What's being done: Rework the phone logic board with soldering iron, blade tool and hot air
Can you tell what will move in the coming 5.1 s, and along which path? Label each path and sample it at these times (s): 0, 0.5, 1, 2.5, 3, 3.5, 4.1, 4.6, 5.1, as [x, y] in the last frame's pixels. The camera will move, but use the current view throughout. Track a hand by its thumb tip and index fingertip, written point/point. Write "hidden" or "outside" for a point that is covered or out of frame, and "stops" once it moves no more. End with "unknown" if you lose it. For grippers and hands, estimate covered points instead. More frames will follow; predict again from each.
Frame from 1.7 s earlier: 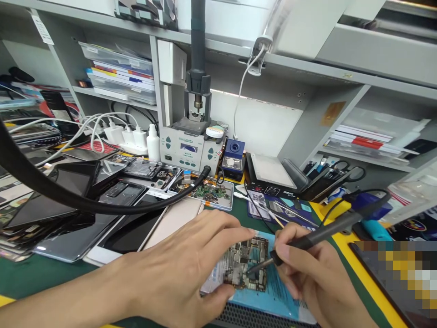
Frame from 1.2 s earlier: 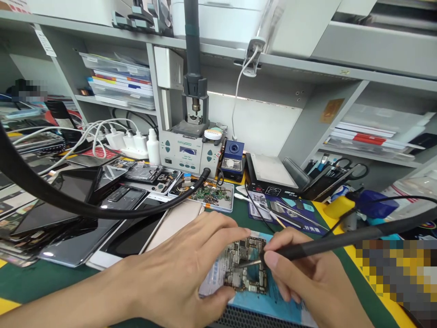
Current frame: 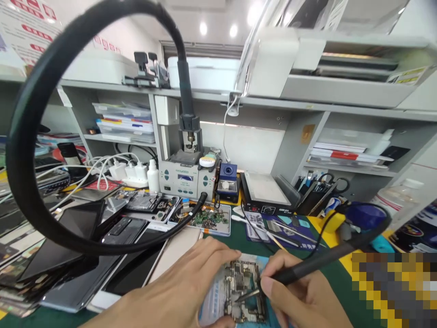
black soldering iron: [311, 265] [281, 195] [235, 166] [229, 170] stops
metal tweezers: [290, 231] [290, 231] [290, 231] [290, 231] [290, 231] [304, 230] [328, 229] [359, 280] [251, 238]
gold-handled blade tool: [279, 243] [279, 243] [279, 243] [279, 243] [279, 243] [279, 243] [279, 243] [283, 247] [288, 250]
left hand: [224, 327]/[240, 258] [237, 307]/[239, 258] [242, 304]/[240, 255] [224, 314]/[240, 266] [236, 272]/[240, 269] [220, 264]/[227, 244] [222, 243]/[222, 244] [311, 295]/[288, 313] [258, 251]/[252, 256]
right hand: [260, 266]/[264, 286] [251, 188]/[251, 192] [224, 163]/[228, 162] [235, 221]/[237, 230] [288, 237]/[287, 234] unknown

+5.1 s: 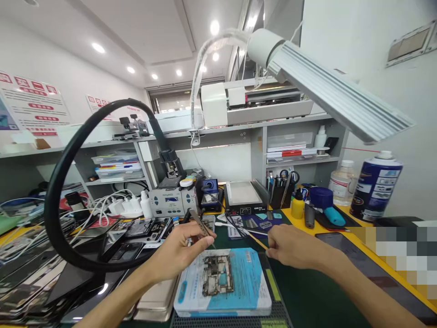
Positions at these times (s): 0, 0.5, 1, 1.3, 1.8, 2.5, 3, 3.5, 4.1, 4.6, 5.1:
metal tweezers: [203, 228] [185, 220] [179, 225] [169, 221] [174, 223] [179, 227] [173, 227] [169, 227] [175, 227] [176, 226] [179, 226]
gold-handled blade tool: [259, 241] [259, 217] [266, 225] [266, 209] [245, 240] [242, 238] [241, 235] [235, 227] stops
left hand: [214, 238]/[216, 245] [203, 235]/[205, 240] [203, 250]/[207, 245] [202, 247]/[207, 252] [205, 250]/[208, 257] [208, 251]/[211, 257] [207, 250]/[210, 258] [207, 248]/[212, 256] [208, 246]/[209, 256] [208, 246]/[208, 258] [209, 246]/[206, 262]
right hand: [266, 249]/[277, 253] [264, 213]/[271, 221] [264, 217]/[273, 223] [256, 218]/[267, 231] [224, 241]/[230, 263] [220, 243]/[229, 257] [218, 239]/[228, 253] [217, 230]/[226, 246] [217, 233]/[226, 248] stops

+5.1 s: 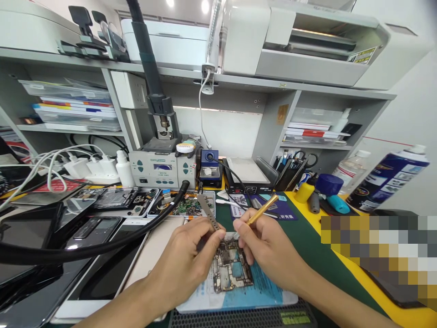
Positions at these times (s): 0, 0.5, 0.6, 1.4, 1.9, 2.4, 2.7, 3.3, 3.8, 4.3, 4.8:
left hand: [223, 232]/[217, 249] [223, 232]/[222, 247] [223, 232]/[222, 247] [223, 237]/[227, 248] [224, 238]/[224, 252] [224, 238]/[224, 252] [224, 238]/[219, 255] [224, 238]/[221, 253] stops

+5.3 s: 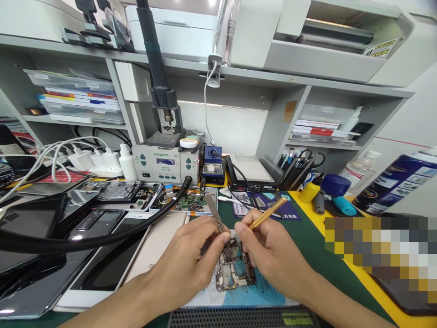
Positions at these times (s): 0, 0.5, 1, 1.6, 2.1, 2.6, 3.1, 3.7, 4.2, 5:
metal tweezers: [215, 215] [213, 214] [213, 215] [213, 214] [211, 212] [210, 211] [212, 212] [213, 212] [211, 213] [215, 224]
gold-handled blade tool: [265, 216] [270, 218] [270, 227] [263, 218] [264, 217] [264, 215] [264, 214] stops
left hand: [227, 236]/[225, 250] [226, 234]/[227, 246] [225, 234]/[226, 244] [226, 233]/[225, 246] [223, 230]/[229, 234] [222, 226]/[226, 235] [222, 227]/[219, 244] [221, 227]/[224, 240] [222, 230]/[226, 236] [226, 238]/[243, 234]
right hand: [236, 222]/[243, 240] [241, 220]/[245, 237] [242, 232]/[244, 242] [235, 234]/[237, 239] [235, 225]/[238, 242] [236, 223]/[239, 241] [236, 222]/[238, 240] [236, 226]/[239, 242] [243, 230]/[242, 233] unknown

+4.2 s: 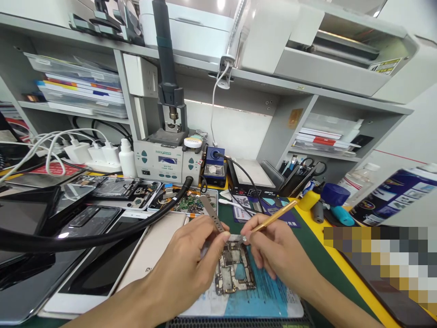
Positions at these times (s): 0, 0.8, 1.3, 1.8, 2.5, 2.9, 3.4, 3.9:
metal tweezers: [214, 217] [219, 229] stops
gold-handled blade tool: [273, 218] [271, 220] [269, 221] [269, 221] [272, 223] [273, 226] stops
left hand: [225, 235]/[229, 242] [229, 244]/[248, 241] [230, 242]/[249, 238] [229, 242]/[248, 240] [230, 242]/[245, 239] [229, 241]/[243, 240] [229, 242]/[242, 241] [228, 242]/[238, 245]

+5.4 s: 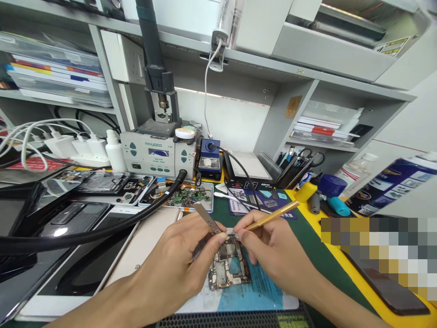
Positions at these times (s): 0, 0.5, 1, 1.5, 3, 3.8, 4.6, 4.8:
metal tweezers: [209, 221] [209, 220] [208, 219] [208, 218] [206, 250] [207, 270] [204, 279] [204, 280]
gold-handled blade tool: [268, 218] [267, 216] [269, 216] [267, 216] [274, 214] [274, 214] [275, 210] [275, 210]
left hand: [222, 238]/[230, 240] [222, 237]/[229, 240] [220, 238]/[228, 240] [221, 236]/[228, 239] [230, 255]/[244, 257] [236, 264]/[249, 266] [236, 268]/[246, 273] [237, 266]/[246, 272]
right hand: [237, 232]/[237, 238] [238, 232]/[239, 239] [239, 232]/[241, 240] [236, 229]/[239, 240] [251, 238]/[258, 250] [249, 236]/[258, 248] [250, 228]/[256, 239] [251, 229]/[258, 241]

